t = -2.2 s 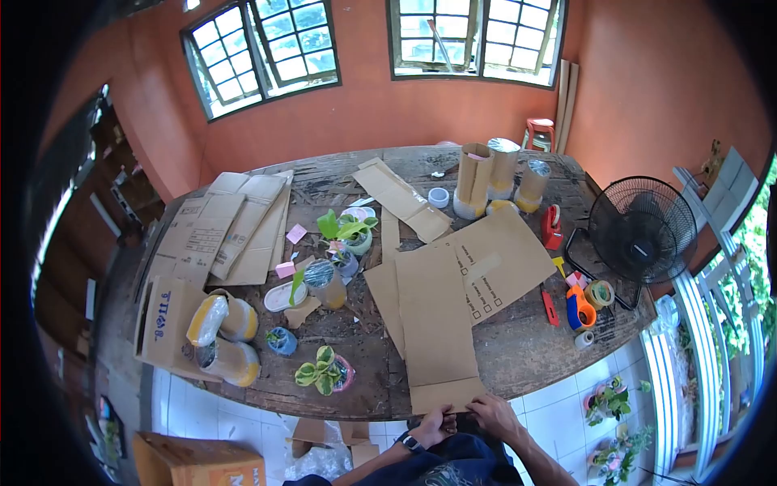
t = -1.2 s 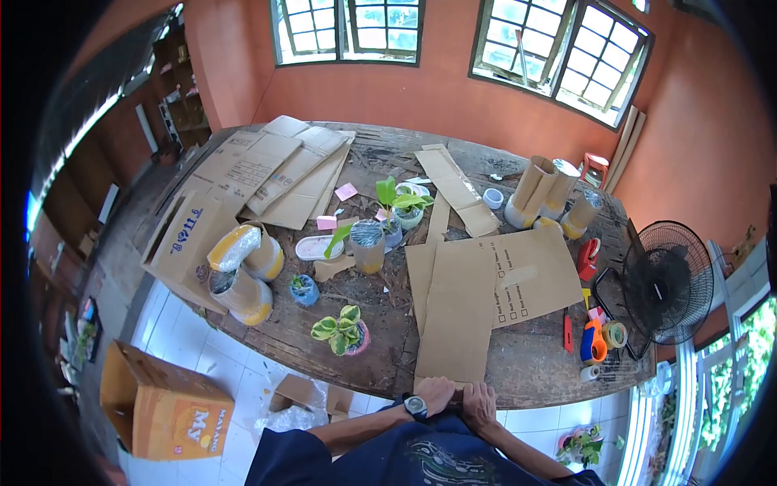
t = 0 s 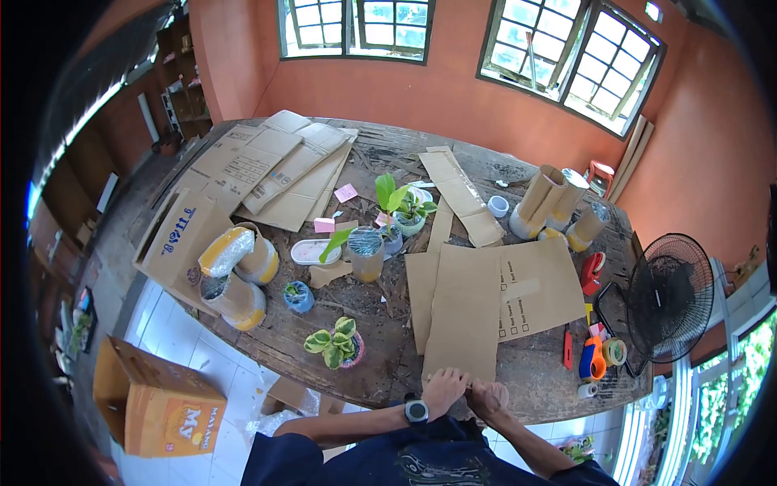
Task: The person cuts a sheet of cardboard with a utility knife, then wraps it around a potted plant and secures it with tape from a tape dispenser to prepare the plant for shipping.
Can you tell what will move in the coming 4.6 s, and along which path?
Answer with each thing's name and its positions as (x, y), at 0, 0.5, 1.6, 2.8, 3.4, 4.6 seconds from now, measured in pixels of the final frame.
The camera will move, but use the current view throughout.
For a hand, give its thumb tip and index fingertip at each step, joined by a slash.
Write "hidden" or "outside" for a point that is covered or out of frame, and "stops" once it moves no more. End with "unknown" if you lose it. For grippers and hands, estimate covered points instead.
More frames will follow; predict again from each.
long plain cardboard strip: (465, 318) (463, 320) (477, 330) (464, 323) (468, 328) (462, 335)
left hand: (457, 387)/(459, 379) (452, 388)/(452, 386) (451, 392)/(452, 388) (446, 394)/(446, 391) (439, 400)/(442, 397) (441, 405)/(444, 400)
right hand: (467, 391)/(473, 390) (461, 394)/(469, 385) (476, 419)/(475, 405) (471, 401)/(477, 396) (468, 416)/(472, 402) (468, 418)/(469, 409)

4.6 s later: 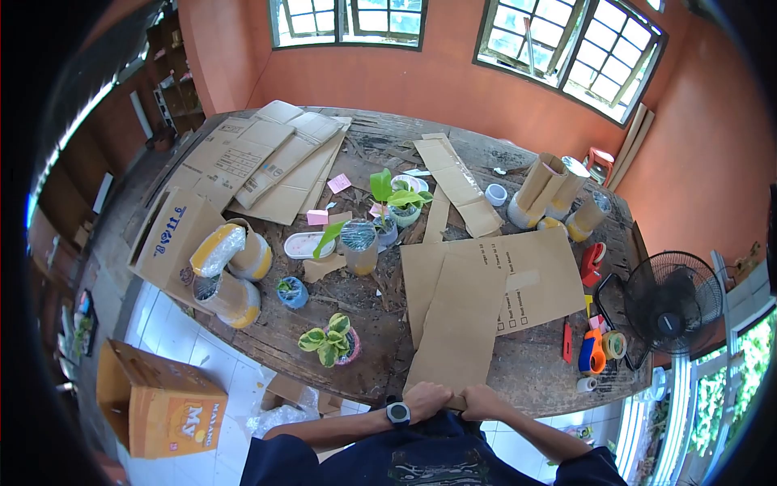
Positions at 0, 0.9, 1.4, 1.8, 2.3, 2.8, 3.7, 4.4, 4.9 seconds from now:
left hand: (438, 402)/(441, 397) (436, 392)/(433, 393) (437, 397)/(440, 389) (436, 393)/(443, 381) (437, 382)/(437, 379) (445, 381)/(448, 370) (446, 371)/(450, 363) (444, 373)/(451, 360) (451, 362)/(452, 354)
right hand: (466, 415)/(466, 405) (461, 400)/(461, 390) (460, 407)/(465, 400) (461, 392)/(461, 381) (460, 391)/(459, 378) (464, 386)/(467, 376) (463, 383)/(468, 380) (460, 387)/(464, 369) (464, 380)/(467, 366)

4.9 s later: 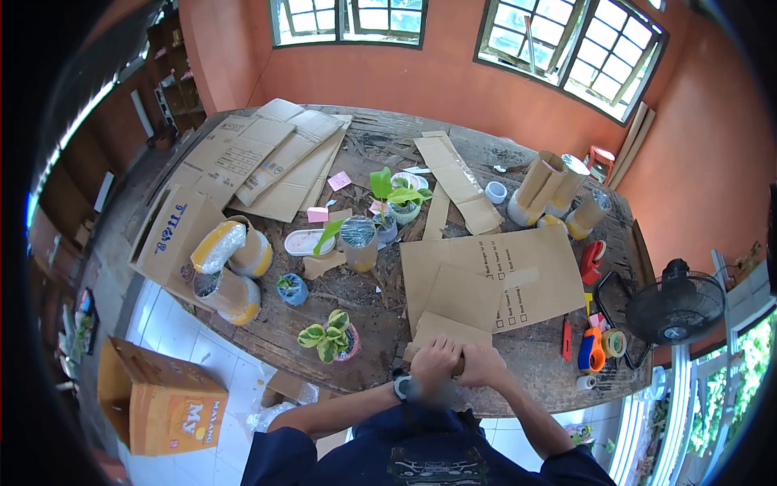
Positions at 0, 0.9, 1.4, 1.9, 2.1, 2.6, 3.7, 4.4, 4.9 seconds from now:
long plain cardboard strip: (458, 322) (455, 330) (453, 335) (454, 332) (459, 338) (460, 338) (451, 340) (453, 356) (451, 350)
left hand: (450, 359)/(451, 351) (448, 368)/(451, 359) (454, 368)/(457, 357) (450, 371)/(456, 357) (457, 370)/(461, 362) (456, 369)/(459, 363) (453, 376)/(459, 358) (456, 367)/(462, 355) (459, 367)/(460, 359)
right hand: (463, 377)/(466, 362) (467, 380)/(467, 366) (473, 382)/(475, 369) (471, 376)/(471, 358) (475, 388)/(477, 372) (472, 387)/(475, 370) (472, 374)/(473, 356) (474, 383)/(476, 362) (473, 381)/(475, 361)

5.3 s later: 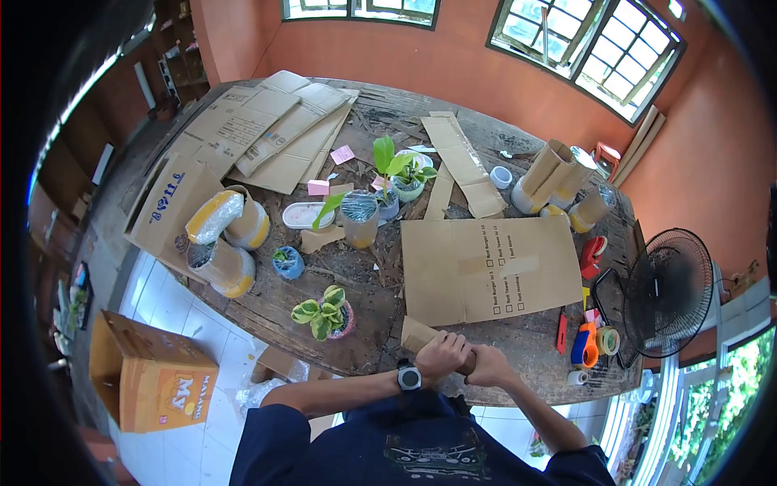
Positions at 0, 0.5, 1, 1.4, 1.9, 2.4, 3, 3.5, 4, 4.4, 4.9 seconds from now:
long plain cardboard strip: (444, 347) (442, 363) (444, 367) (439, 368) (438, 368) (446, 369) (451, 370) (476, 352) (448, 334) (449, 342) (447, 349)
left hand: (460, 354)/(459, 349) (456, 365)/(458, 358) (443, 377)/(452, 361) (453, 379)/(458, 371) (443, 380)/(450, 366) (458, 377)/(462, 372) (466, 381)/(469, 375) (462, 354)/(485, 317) (468, 318)/(448, 298) (464, 335)/(455, 319) (463, 339)/(456, 328)
right hand: (468, 378)/(470, 361) (464, 386)/(470, 371) (456, 387)/(463, 365) (452, 402)/(456, 388) (454, 389)/(461, 371) (455, 402)/(447, 382) (461, 403)/(447, 397) (467, 379)/(466, 364) (440, 374)/(456, 354) (438, 378)/(456, 361) (434, 385)/(447, 365)

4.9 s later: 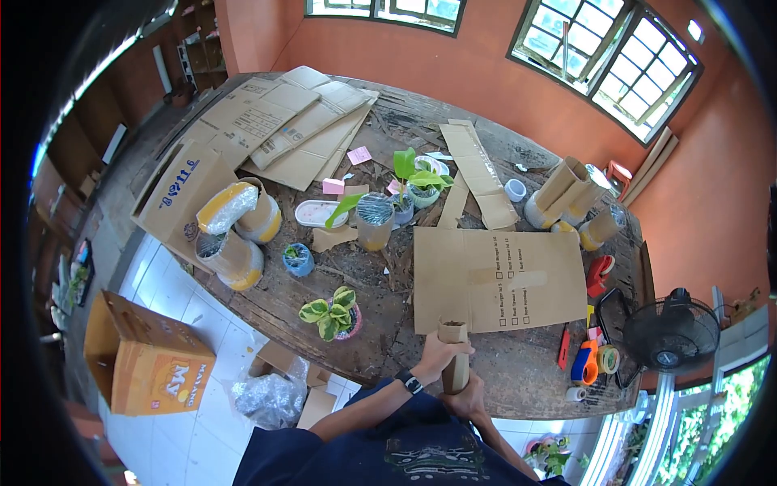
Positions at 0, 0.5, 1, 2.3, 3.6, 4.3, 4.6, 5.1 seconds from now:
long plain cardboard strip: (454, 358) (454, 358) (450, 358) (465, 362) (473, 340) (463, 357) (474, 356) (463, 345)
left hand: (471, 349)/(464, 338) (431, 307)/(478, 317) (411, 308)/(471, 313) (440, 298)/(502, 321) (436, 287)/(488, 287) (477, 358)/(467, 318) (470, 360)/(466, 319) (426, 328)/(413, 299)
right hand: (438, 393)/(452, 373) (447, 389)/(461, 369) (447, 395)/(460, 371) (449, 387)/(466, 369) (458, 379)/(476, 362) (451, 393)/(459, 371) (529, 379)/(492, 360) (552, 373)/(525, 354)

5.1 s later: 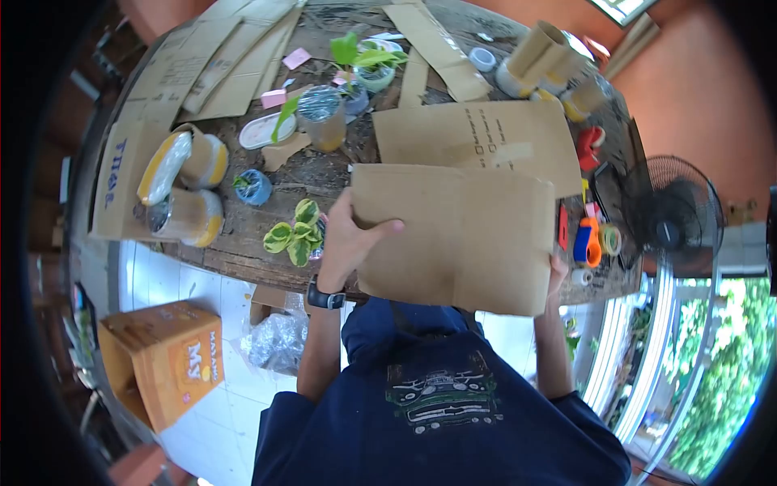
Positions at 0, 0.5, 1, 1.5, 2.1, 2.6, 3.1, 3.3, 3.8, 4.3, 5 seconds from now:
long plain cardboard strip: (452, 238) (453, 223) (459, 279) (456, 246) (443, 203) (437, 225) (456, 239) (474, 245) (455, 217) (456, 214) (440, 220)
variegated plant in pink pot: (301, 234) (301, 234) (301, 234) (301, 234) (301, 234) (301, 234) (301, 234) (301, 234) (301, 234) (301, 234) (345, 239)
left hand: (402, 226)/(380, 194) (354, 200)/(345, 185) (365, 288)/(368, 286) (364, 287)/(362, 277) (372, 251)/(362, 229) (361, 262)/(352, 236) (358, 264)/(359, 255) (361, 261)/(362, 253) (365, 241)/(360, 234) (338, 271)/(306, 266) (362, 258)/(339, 244)
right hand: (559, 260)/(524, 239) (551, 298)/(555, 264) (566, 293)/(569, 276) (574, 267)/(564, 259) (519, 265)/(543, 253) (532, 217)/(543, 194) (573, 224)/(579, 228) (603, 236)/(600, 235) (571, 205)/(580, 193) (405, 268)/(410, 231) (406, 276)/(406, 237)

